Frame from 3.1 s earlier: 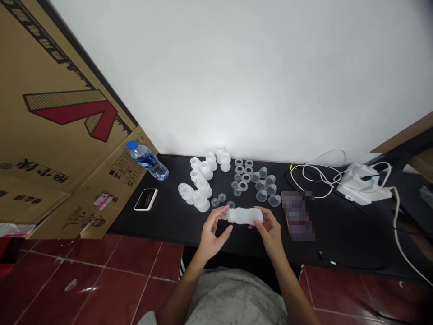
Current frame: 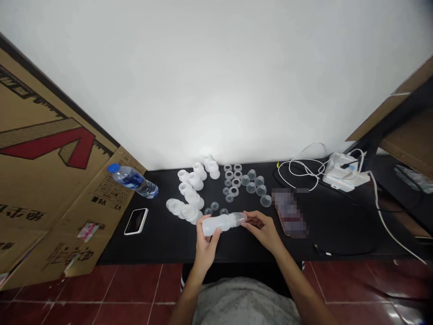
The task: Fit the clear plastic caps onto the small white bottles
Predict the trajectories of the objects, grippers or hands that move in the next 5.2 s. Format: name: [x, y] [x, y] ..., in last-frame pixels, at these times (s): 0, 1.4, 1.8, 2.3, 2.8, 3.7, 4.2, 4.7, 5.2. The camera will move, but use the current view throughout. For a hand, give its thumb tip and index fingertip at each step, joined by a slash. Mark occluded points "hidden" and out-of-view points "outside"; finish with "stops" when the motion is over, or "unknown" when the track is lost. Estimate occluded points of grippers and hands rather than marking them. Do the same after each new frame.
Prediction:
small white bottle: [218, 224] [217, 235] [197, 222] [195, 218] stops
clear plastic dome cap: [241, 218] [215, 232] [193, 220] [190, 215] stops
translucent screw ring: [234, 191] [234, 191] [234, 191] [234, 191] [234, 191] [233, 209] [230, 214] [231, 217] [231, 218]
clear silicone nipple: [224, 211] [224, 211] [224, 211] [224, 211] [224, 211] [224, 211] [229, 215] [230, 218] [231, 219]
left hand: [217, 227]/[209, 217] [222, 236]/[215, 229] [203, 227]/[195, 228] [199, 233]/[198, 239] [227, 239]/[230, 242] [226, 215]/[228, 209] [228, 221]/[230, 209] [231, 221]/[234, 212] [234, 221]/[234, 210]
right hand: [242, 225]/[243, 215] [243, 222]/[238, 218] [242, 220]/[238, 218] [241, 220]/[238, 219] [236, 209]/[233, 208] [235, 215]/[233, 213] [232, 219]/[233, 216] [234, 214]/[232, 213] [236, 214]/[234, 218]

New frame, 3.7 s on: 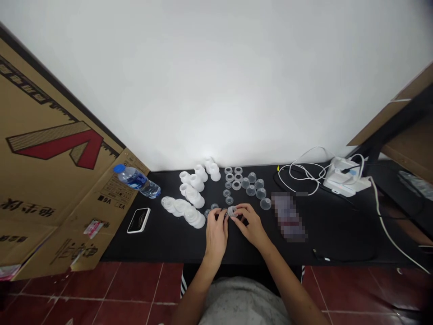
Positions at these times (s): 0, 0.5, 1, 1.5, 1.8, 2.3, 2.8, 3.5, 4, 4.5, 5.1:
small white bottle: [214, 172] [214, 172] [214, 172] [214, 172] [214, 172] [214, 172] [214, 172] [214, 172] [238, 188] [249, 211] [240, 218]
translucent screw ring: [232, 211] [229, 216] [230, 219] [230, 220] [233, 219] [231, 220] [233, 222] [232, 223] [232, 221] [225, 213] [224, 217]
clear silicone nipple: [224, 213] [228, 217] [230, 220] [230, 221] [232, 220] [232, 220] [234, 222] [233, 221] [233, 220] [221, 216] [219, 217]
left hand: [225, 217]/[228, 211] [228, 222]/[230, 211] [231, 223]/[233, 213] [234, 223]/[233, 212] [234, 223]/[235, 213] [235, 223]/[233, 215] [236, 224]/[234, 216] [236, 224]/[233, 219] [234, 223]/[231, 219] [225, 217]/[222, 213] [222, 215]/[222, 215]
right hand: [234, 217]/[233, 215] [232, 220]/[233, 218] [234, 216]/[231, 214] [235, 216]/[234, 219] [237, 213]/[236, 216] [237, 214]/[235, 217] [237, 215]/[237, 218] [213, 178]/[220, 169] [235, 189]/[238, 177] [247, 211]/[252, 205] [238, 225]/[241, 213]

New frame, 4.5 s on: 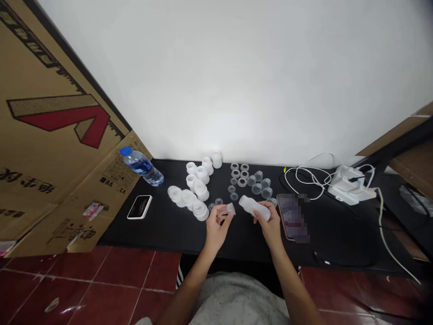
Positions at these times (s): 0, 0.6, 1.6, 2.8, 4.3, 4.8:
small white bottle: [255, 209] [246, 215] [247, 217] [247, 217] [237, 222] [230, 212]
translucent screw ring: [231, 209] [229, 212] [231, 213] [231, 215] [225, 221] [238, 200]
clear silicone nipple: [225, 211] [224, 212] [225, 213] [225, 214] hidden [242, 194]
left hand: [231, 212]/[227, 208] [228, 210]/[227, 210] [231, 218]/[219, 198] [231, 213]/[224, 202] [245, 230]/[239, 216] [231, 214]/[227, 206]
right hand: [254, 209]/[258, 203] [244, 222]/[247, 210] [246, 217]/[247, 213] [245, 218]/[248, 213] [250, 217]/[240, 219] [252, 196]/[256, 181]

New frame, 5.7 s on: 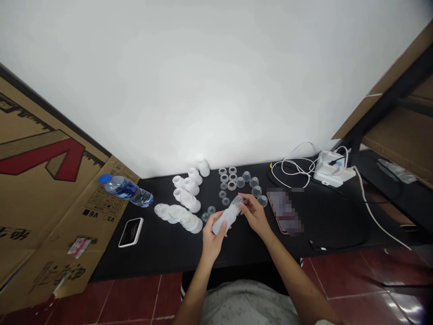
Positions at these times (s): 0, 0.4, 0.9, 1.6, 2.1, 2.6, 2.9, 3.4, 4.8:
small white bottle: [225, 220] [225, 221] [225, 221] [224, 220] [228, 220] [232, 221] [224, 232] [175, 231] [176, 225]
clear plastic dome cap: [237, 202] [237, 204] [237, 206] [236, 206] [240, 205] [242, 208] [227, 221] [171, 228] [170, 223]
translucent screw ring: [234, 209] [234, 211] [233, 211] [233, 211] [236, 210] [239, 211] [226, 225] [173, 229] [172, 224]
clear silicone nipple: [212, 209] [212, 209] [212, 209] [212, 209] [212, 209] [212, 209] [212, 209] [212, 209] [220, 217]
left hand: [225, 220]/[224, 213] [225, 221]/[223, 214] [224, 220]/[223, 215] [224, 220]/[223, 215] [228, 221]/[226, 214] [236, 226]/[230, 212] [230, 237]/[223, 222] [181, 232]/[171, 227] [221, 220]/[222, 213]
right hand: [241, 204]/[238, 195] [230, 219]/[237, 197] [230, 219]/[237, 199] [238, 208]/[238, 201] [246, 198]/[240, 197] [245, 201]/[242, 204] [251, 196]/[243, 202] [245, 197]/[241, 204] [235, 201]/[231, 191]

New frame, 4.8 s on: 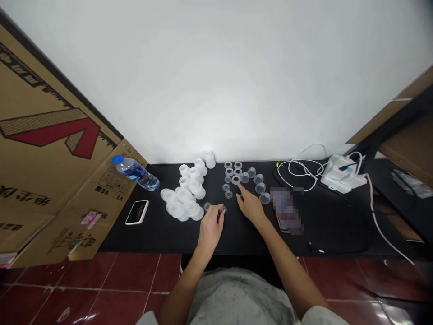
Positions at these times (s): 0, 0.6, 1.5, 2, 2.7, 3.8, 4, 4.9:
translucent screw ring: [235, 180] [236, 201] [225, 210] [225, 211] [224, 212] stops
right hand: [238, 195]/[235, 185] [235, 203]/[236, 205] [226, 214]/[226, 214] [229, 209]/[228, 211] stops

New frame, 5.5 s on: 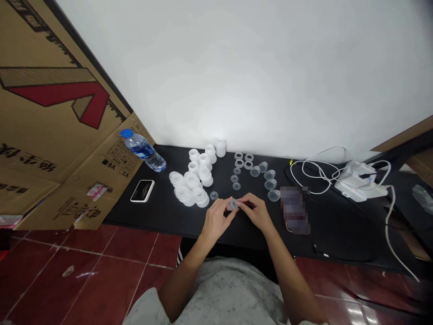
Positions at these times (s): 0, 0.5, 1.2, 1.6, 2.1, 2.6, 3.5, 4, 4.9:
small white bottle: [206, 162] [206, 162] [206, 162] [213, 164] [254, 202] [247, 209] stops
translucent screw ring: [233, 205] [236, 208] [230, 220] [230, 219] [228, 202] [229, 200] [235, 205] stops
clear silicone nipple: [233, 204] [238, 207] [235, 216] [235, 215] [228, 201] [223, 200] [228, 204] stops
left hand: [235, 208]/[234, 198] [239, 213]/[237, 203] [236, 219]/[227, 225] [235, 218]/[228, 224] [228, 204]/[229, 195] [228, 203]/[226, 196] [237, 213]/[231, 203] [235, 210]/[236, 202] [233, 210]/[230, 194]
right hand: [238, 203]/[237, 203] [245, 195]/[242, 199] [218, 170]/[209, 158] [218, 167]/[216, 166] [257, 195]/[258, 195] [243, 213]/[245, 193] [245, 216]/[251, 204] stops

